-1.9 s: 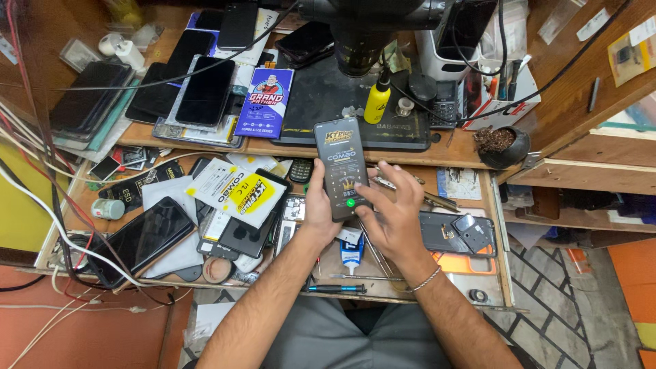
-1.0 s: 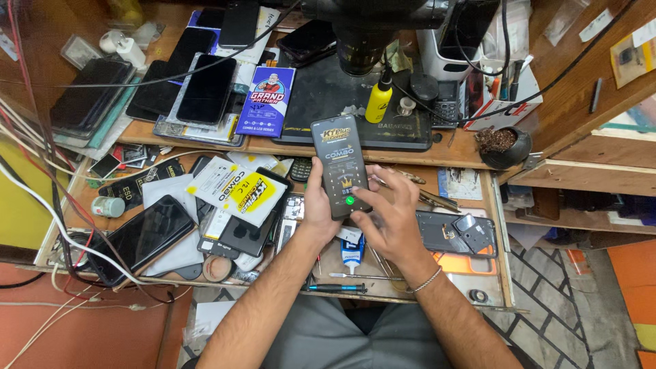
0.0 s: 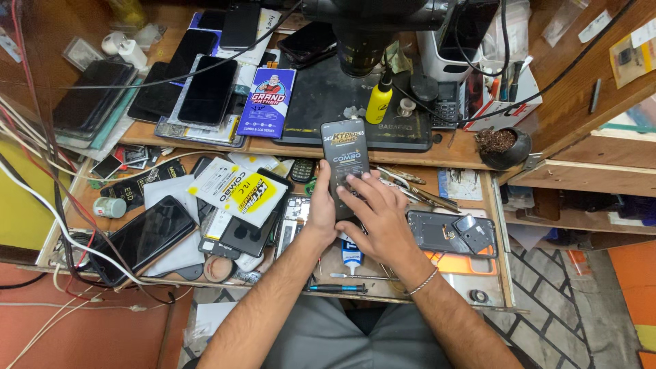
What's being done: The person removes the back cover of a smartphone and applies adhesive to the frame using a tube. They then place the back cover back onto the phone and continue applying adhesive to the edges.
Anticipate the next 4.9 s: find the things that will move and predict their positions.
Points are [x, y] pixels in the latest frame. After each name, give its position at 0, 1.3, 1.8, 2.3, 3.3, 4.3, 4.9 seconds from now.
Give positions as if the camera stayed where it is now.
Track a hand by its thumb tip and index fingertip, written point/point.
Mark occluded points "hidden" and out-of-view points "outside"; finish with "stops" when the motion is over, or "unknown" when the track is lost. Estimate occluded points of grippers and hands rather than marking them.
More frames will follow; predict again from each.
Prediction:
smartphone body / black frame: [346, 169] [334, 166] [334, 164] [337, 164] [340, 166] [356, 170] [356, 177]
display panel with green backing: [346, 169] [334, 166] [334, 164] [337, 164] [340, 166] [356, 170] [356, 177]
left hand: [320, 160]/[367, 167] [305, 158]/[351, 154] [305, 156]/[349, 152] [308, 156]/[355, 154] [314, 159]/[352, 155] [323, 152]/[378, 166] [332, 156]/[377, 169]
right hand: [339, 229]/[342, 190] [360, 207]/[355, 195] [361, 205]/[371, 178] [361, 203]/[375, 173] [359, 199]/[374, 168] [401, 166]/[390, 164] [387, 165]/[382, 172]

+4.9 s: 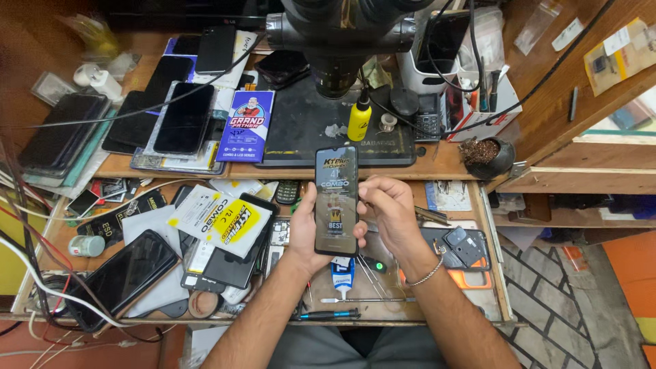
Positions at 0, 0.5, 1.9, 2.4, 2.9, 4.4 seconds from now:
smartphone body / black frame: [336, 201] [336, 204] [335, 204] [335, 204] [336, 205] [325, 190]
display panel with green backing: [336, 201] [336, 204] [335, 204] [335, 204] [336, 205] [325, 190]
left hand: [310, 182]/[356, 191] [310, 184]/[359, 197] [306, 187]/[357, 198] [307, 186]/[357, 198] [307, 187]/[357, 198] [296, 181]/[338, 179]
right hand: [365, 188]/[361, 195] [364, 193]/[362, 197] [364, 194]/[361, 198] [365, 193]/[361, 199] [365, 194]/[361, 199] [353, 204]/[345, 192]

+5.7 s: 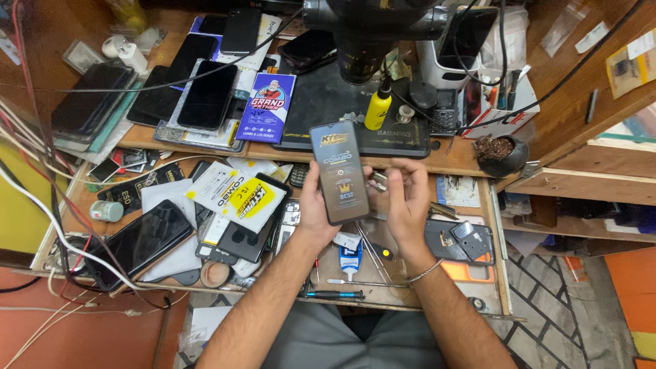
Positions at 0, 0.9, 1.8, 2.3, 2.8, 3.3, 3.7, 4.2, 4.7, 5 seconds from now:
smartphone body / black frame: [339, 172] [357, 168] [359, 185] [368, 190] [364, 188] [348, 173] [317, 169] [306, 164] [362, 189] [364, 189]
display panel with green backing: [339, 172] [357, 168] hidden hidden hidden hidden hidden hidden hidden hidden
white and yellow phone battery: hidden hidden [360, 194] [364, 202] [361, 199] [352, 187] [362, 170] [327, 124] stops
left hand: [313, 160]/[359, 159] [326, 166]/[351, 160] [329, 167]/[379, 176] [348, 174]/[385, 193] [348, 173]/[382, 193] [330, 168]/[363, 169] [297, 160]/[337, 153] [274, 155]/[320, 135] [341, 169]/[382, 187] [343, 168]/[383, 190]
right hand: [394, 172]/[393, 162] [374, 192]/[374, 179] [387, 174]/[393, 169] [383, 177]/[388, 173] [382, 176]/[392, 176] [372, 177]/[372, 188] [368, 182]/[386, 167] [353, 154]/[359, 139] [370, 174]/[376, 169] [373, 173]/[379, 169]

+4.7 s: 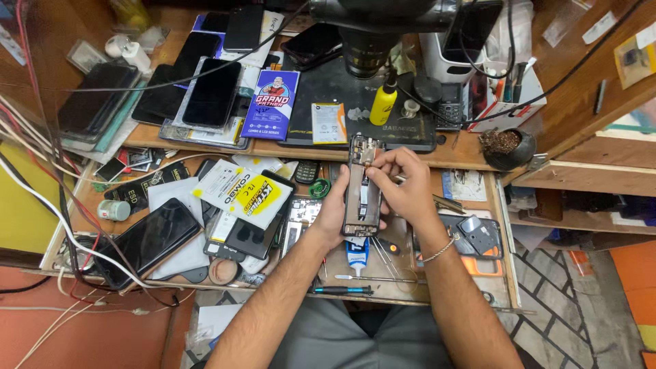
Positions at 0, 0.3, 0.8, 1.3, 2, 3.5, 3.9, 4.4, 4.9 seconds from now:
smartphone body / black frame: [363, 186] [365, 186] [363, 184] [359, 187] [336, 173] [354, 180] [362, 184] [360, 181] [358, 179]
white and yellow COMBO packet: [242, 192] [242, 192] [242, 192] [242, 192] [242, 192] [239, 189] [220, 186] [207, 195] [207, 195]
left hand: [342, 166]/[383, 184] [344, 166]/[384, 186] [344, 166]/[380, 189] [347, 168]/[377, 190] [309, 158]/[357, 163] [329, 190]/[358, 175] [346, 167]/[376, 176] [346, 161]/[382, 182] [340, 162]/[372, 165]
right hand: [370, 171]/[377, 165] [374, 169]/[379, 165] [370, 167]/[376, 163] [366, 171]/[377, 166] [365, 212]/[370, 199] [277, 244]/[291, 232] [241, 264]/[234, 224] [257, 250]/[251, 229] [272, 243]/[262, 225]

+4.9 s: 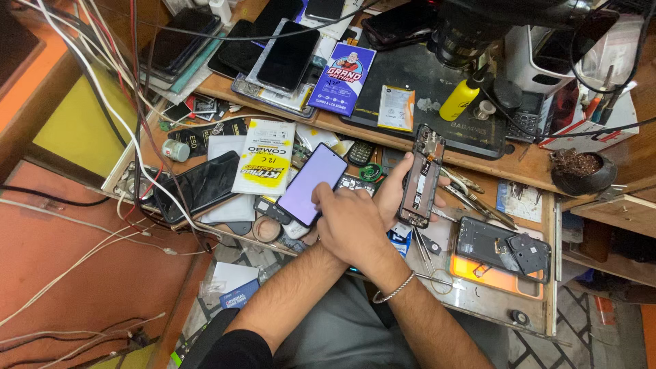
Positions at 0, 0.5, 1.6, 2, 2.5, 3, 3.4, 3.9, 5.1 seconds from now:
smartphone body / black frame: [421, 176] [416, 172] [411, 165] [412, 164] [414, 164] [416, 164] [413, 166] [421, 173] [414, 167]
left hand: [408, 155]/[439, 165] [399, 150]/[433, 155] [388, 144]/[437, 157] [390, 145]/[439, 156] [389, 145]/[434, 148] [394, 147]/[433, 157] [405, 154]/[426, 144] [418, 165]/[432, 155] [413, 161]/[423, 150]
right hand: [327, 219]/[321, 200] [330, 210]/[320, 190] [423, 205]/[434, 195] [424, 205]/[438, 192] [426, 205]/[438, 192] [429, 204]/[440, 191] [436, 205]/[443, 190] [435, 210]/[443, 192] [434, 204]/[437, 192]

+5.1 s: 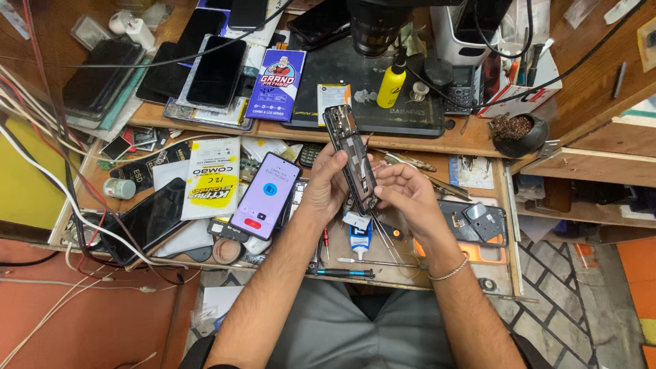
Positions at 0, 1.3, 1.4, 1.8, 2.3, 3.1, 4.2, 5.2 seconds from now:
smartphone body / black frame: [352, 158] [369, 146] [370, 145] [398, 133] [410, 131] [380, 144] [348, 164] [361, 219]
display panel with green backing: hidden [355, 162] [354, 161] [356, 167] [352, 163] [320, 86] [326, 86] [326, 86]
left hand: [344, 153]/[358, 139] [353, 150]/[361, 139] [351, 148]/[363, 141] [347, 145]/[374, 149] [357, 164]/[366, 147] [325, 91]/[311, 70] [350, 179]/[351, 159] [360, 191]/[363, 180]
right hand: [379, 189]/[381, 176] [380, 192]/[383, 164] [382, 190]/[386, 162] [401, 179]/[401, 154] [416, 177]/[412, 151] [387, 194]/[392, 162] [360, 208]/[384, 164] [377, 187]/[372, 174]

